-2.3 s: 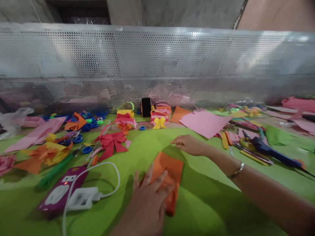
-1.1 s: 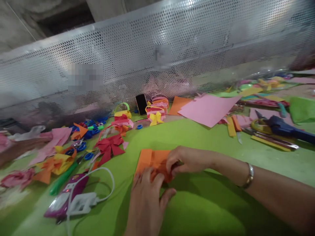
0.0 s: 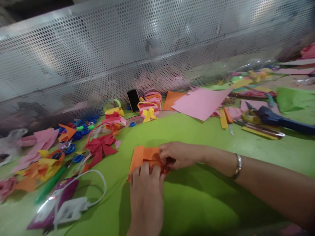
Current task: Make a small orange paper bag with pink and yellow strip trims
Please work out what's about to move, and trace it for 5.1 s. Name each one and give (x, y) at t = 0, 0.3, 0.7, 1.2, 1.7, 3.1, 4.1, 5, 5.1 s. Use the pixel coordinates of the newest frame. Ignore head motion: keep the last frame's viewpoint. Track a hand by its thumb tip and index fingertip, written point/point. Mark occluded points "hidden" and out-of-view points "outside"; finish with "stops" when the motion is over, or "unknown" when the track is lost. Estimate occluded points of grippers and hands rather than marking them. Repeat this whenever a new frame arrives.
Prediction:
folded orange paper: (148, 161) (148, 161) (149, 163) (157, 160) (156, 157) (150, 165) (150, 165) (150, 167) (148, 169)
left hand: (160, 173)/(159, 173) (158, 177)/(164, 171) (163, 188)/(166, 180) (154, 180)/(157, 182) (159, 180)/(166, 169) (154, 190)/(158, 189) (181, 222)/(163, 186) (146, 190)/(145, 170) (144, 189)/(144, 171)
right hand: (170, 167)/(170, 168) (167, 167)/(169, 163) (169, 170)/(168, 168) (183, 150)/(166, 154) (179, 163)/(175, 169) (163, 171)/(166, 178) (163, 176)/(168, 170) (162, 166)/(148, 166) (159, 168)/(145, 167)

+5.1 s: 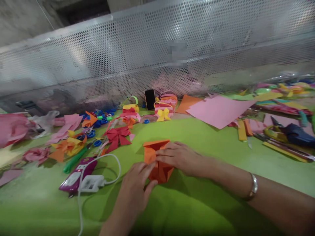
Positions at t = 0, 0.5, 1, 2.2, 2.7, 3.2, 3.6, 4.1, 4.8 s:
folded orange paper: (158, 163) (164, 162) (172, 133) (176, 136) (165, 131) (162, 135) (163, 134) (164, 136) (165, 139)
left hand: (153, 179)/(155, 164) (150, 169)/(155, 168) (164, 136)/(163, 133) (171, 142)/(176, 145) (167, 140)/(172, 143) (165, 136)/(152, 124) (163, 140)/(161, 126) (166, 144)/(169, 129) (169, 153)/(166, 120)
right hand: (169, 163)/(156, 160) (173, 168)/(179, 173) (185, 133)/(186, 137) (178, 133)/(173, 129) (173, 138)/(174, 136) (176, 135)/(174, 140) (176, 136)/(173, 138) (174, 139)/(170, 139) (175, 139)/(171, 143)

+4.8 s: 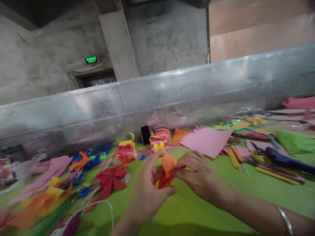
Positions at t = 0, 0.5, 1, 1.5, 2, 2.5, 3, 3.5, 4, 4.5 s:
folded orange paper: (167, 172) (165, 173) (168, 171) (170, 169) (170, 164) (171, 162) (169, 180) (176, 186) (176, 193) (175, 197)
left hand: (173, 188)/(165, 152) (165, 177)/(162, 155) (165, 171)/(171, 166) (167, 173)/(172, 168) (170, 175)/(176, 174) (164, 169)/(158, 166) (160, 165)/(160, 161) (166, 169)/(169, 174) (165, 172)/(160, 168) (167, 170)/(168, 163)
right hand: (176, 171)/(173, 176) (175, 170)/(175, 170) (175, 171)/(174, 172) (177, 171)/(175, 176) (177, 169)/(176, 177) (183, 160)/(181, 166) (180, 178)/(173, 176) (183, 163)/(176, 160) (181, 166)/(175, 158) (180, 167)/(171, 156)

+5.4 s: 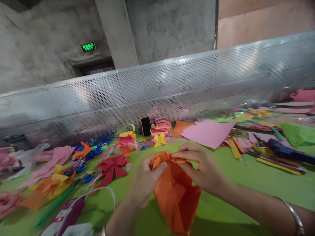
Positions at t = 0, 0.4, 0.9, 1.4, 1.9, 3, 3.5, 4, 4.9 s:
folded orange paper: (176, 191) (179, 191) (180, 191) (174, 191) (168, 177) (171, 184) (173, 188) (175, 191) (179, 187)
left hand: (170, 163)/(170, 155) (173, 167)/(176, 158) (175, 166)/(176, 155) (172, 169)/(172, 158) (165, 161)/(167, 161) (163, 163)/(168, 163) (162, 161)/(162, 157) (166, 162)/(166, 159) (157, 159)/(174, 157)
right hand: (180, 159)/(172, 158) (183, 156)/(178, 156) (184, 156)/(180, 156) (182, 166)/(176, 160) (181, 157)/(173, 154) (175, 166)/(174, 169) (175, 160)/(174, 169) (173, 170)/(176, 164) (176, 166)/(174, 166)

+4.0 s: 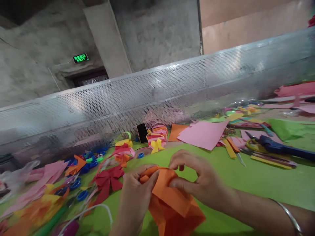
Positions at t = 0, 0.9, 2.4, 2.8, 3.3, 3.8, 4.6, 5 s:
folded orange paper: (173, 203) (176, 199) (173, 196) (169, 198) (170, 191) (168, 192) (170, 199) (173, 202)
left hand: (162, 172)/(163, 168) (153, 170)/(169, 166) (164, 179)/(157, 156) (140, 165)/(143, 153) (160, 169)/(163, 180) (161, 175)/(158, 168) (162, 177)/(165, 166) (168, 182)/(173, 171)
right hand: (170, 180)/(172, 174) (173, 175)/(171, 175) (174, 173)/(172, 170) (171, 172)/(173, 178) (174, 164)/(166, 157) (180, 168)/(174, 169) (181, 176)/(172, 173) (178, 170)/(173, 172)

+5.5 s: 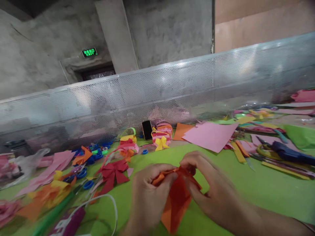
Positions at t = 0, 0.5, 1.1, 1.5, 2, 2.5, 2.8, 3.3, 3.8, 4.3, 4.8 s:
folded orange paper: (178, 198) (181, 194) (182, 188) (185, 191) (181, 192) (183, 203) (182, 204) (181, 205) (182, 195) (180, 194) (170, 177)
left hand: (173, 174)/(179, 171) (173, 175)/(181, 174) (178, 179)/(183, 171) (176, 178)/(181, 167) (168, 175)/(174, 174) (171, 177)/(175, 177) (168, 171)/(171, 182) (175, 171)/(171, 180) unknown
right hand: (189, 174)/(183, 173) (190, 170)/(182, 168) (187, 170)/(192, 182) (189, 172)/(186, 180) (186, 164)/(174, 159) (178, 178)/(186, 190) (179, 176)/(187, 188) (177, 173)/(183, 183) (182, 158)/(190, 169) (176, 162)/(189, 169) (175, 174)/(176, 179)

